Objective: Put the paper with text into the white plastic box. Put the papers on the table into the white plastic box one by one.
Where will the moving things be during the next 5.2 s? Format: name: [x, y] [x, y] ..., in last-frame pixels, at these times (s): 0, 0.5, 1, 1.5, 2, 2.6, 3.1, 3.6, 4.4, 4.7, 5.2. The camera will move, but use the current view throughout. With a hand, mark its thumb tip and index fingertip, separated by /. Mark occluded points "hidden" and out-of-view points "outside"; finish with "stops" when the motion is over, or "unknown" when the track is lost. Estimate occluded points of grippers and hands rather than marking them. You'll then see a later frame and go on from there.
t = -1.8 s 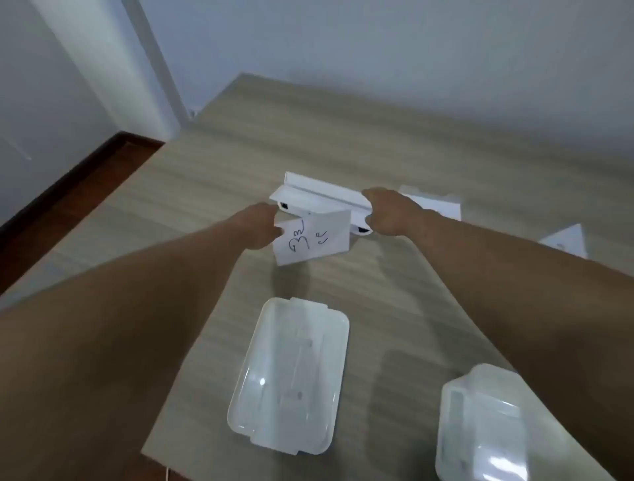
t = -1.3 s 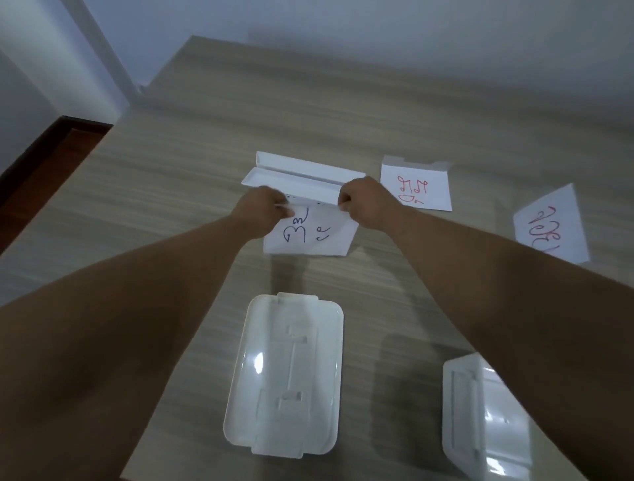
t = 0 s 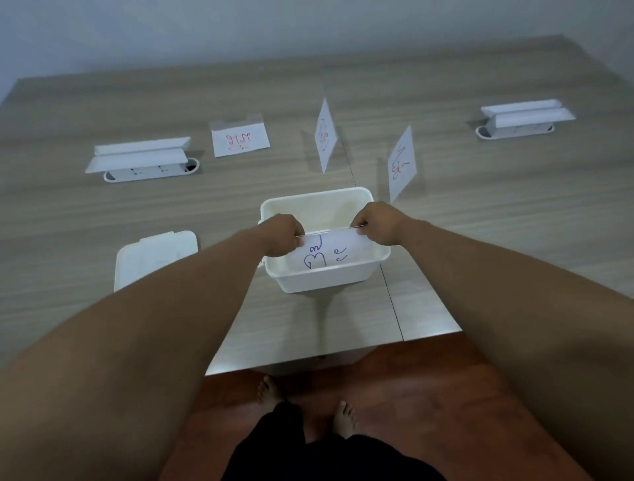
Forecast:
paper card with dark writing: [327, 251] [326, 268] stops
paper card with red text ไอซ์: [401, 165] [401, 165] [401, 165] [405, 155] [413, 160] [377, 142] [319, 229] [334, 264] [331, 268] stops
left hand: [299, 241]/[294, 248] [291, 236]/[289, 244] [330, 142]/[327, 154] [393, 131]/[394, 124] [405, 139]/[408, 132] [365, 104]/[364, 104] [295, 215]/[295, 212] [301, 263]/[301, 271] [292, 131]/[291, 129] [303, 110]/[295, 106] [294, 117]/[292, 119]
right hand: [364, 230]/[359, 232] [365, 226]/[367, 226] [420, 171]/[411, 175] [418, 169]/[427, 178] [443, 157]/[440, 164] [431, 124]/[423, 123] [363, 197]/[357, 201] [368, 248]/[363, 253] [372, 134]/[365, 142] [368, 123]/[360, 130] [332, 132]/[333, 137]

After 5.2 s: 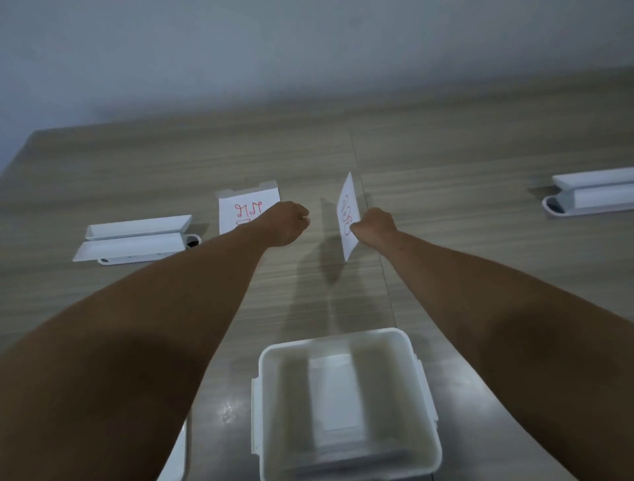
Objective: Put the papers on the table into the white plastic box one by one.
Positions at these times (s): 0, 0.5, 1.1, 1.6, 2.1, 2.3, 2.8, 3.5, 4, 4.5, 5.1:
paper card with red text จอย: [348, 215] [341, 216] [325, 251] [326, 347] [334, 436] [339, 439] [341, 460] stops
paper card with red text มิ้น: [249, 207] [249, 207] [249, 207] [249, 207] [249, 207] [249, 207] [249, 207] [249, 207] [246, 210] [250, 211] [261, 213]
left hand: [307, 218]/[305, 213] [297, 214]/[293, 200] [300, 234]/[293, 232] [292, 345]/[290, 329] [295, 435]/[297, 424] [302, 439]/[304, 430] [271, 368]/[275, 364] [198, 255]/[200, 256] [206, 236]/[213, 234] [218, 232]/[216, 230] [226, 230]/[222, 223]
right hand: [356, 228]/[358, 232] [368, 221]/[364, 224] [372, 238]/[364, 227] [379, 338]/[369, 320] [381, 423]/[372, 408] [385, 431]/[377, 415] [359, 379]/[360, 376] [293, 259]/[293, 259] [265, 220]/[267, 221] [271, 215]/[274, 215] [294, 213]/[291, 210]

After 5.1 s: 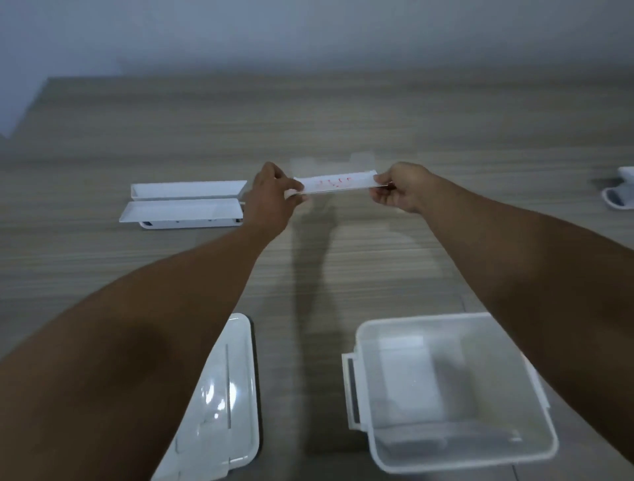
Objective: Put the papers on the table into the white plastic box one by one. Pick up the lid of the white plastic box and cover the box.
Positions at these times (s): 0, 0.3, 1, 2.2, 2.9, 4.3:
paper card with red text มิ้น: [337, 181] [391, 225] [459, 370] [446, 426] stops
white plastic box lid: [216, 402] [216, 402] [216, 402] [216, 402] [216, 402] [387, 256]
left hand: [309, 197]/[301, 189] [355, 212]/[350, 211] [427, 375]/[415, 360] [331, 326]/[316, 362] [111, 396]/[122, 391] [323, 341]/[325, 327]
right hand: [377, 183]/[376, 180] [441, 195]/[437, 206] [540, 370]/[540, 356] [465, 330]/[453, 330] [263, 383]/[263, 355] [460, 290]/[454, 295]

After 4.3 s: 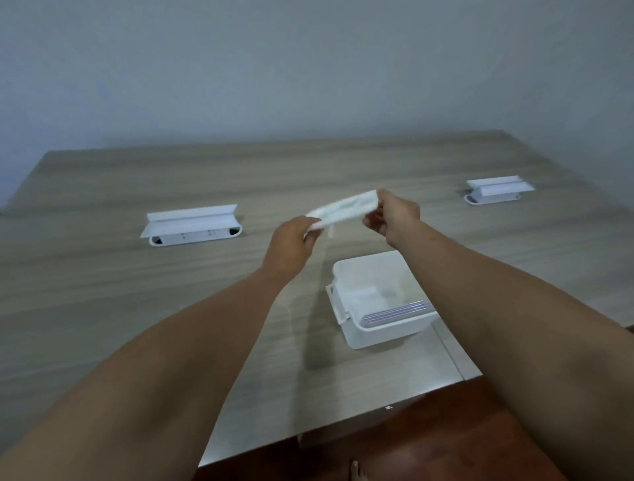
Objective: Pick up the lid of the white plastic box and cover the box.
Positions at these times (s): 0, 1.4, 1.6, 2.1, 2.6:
white plastic box lid: [342, 209] [411, 279] [413, 279] [410, 276] [409, 275]
left hand: [318, 230]/[317, 228] [354, 286]/[336, 299] [353, 288]/[347, 297] [349, 287]/[335, 297] [369, 270]/[328, 289]
right hand: [374, 195]/[374, 204] [431, 267]/[427, 268] [429, 268]/[432, 278] [429, 267]/[428, 271] [405, 266]/[424, 262]

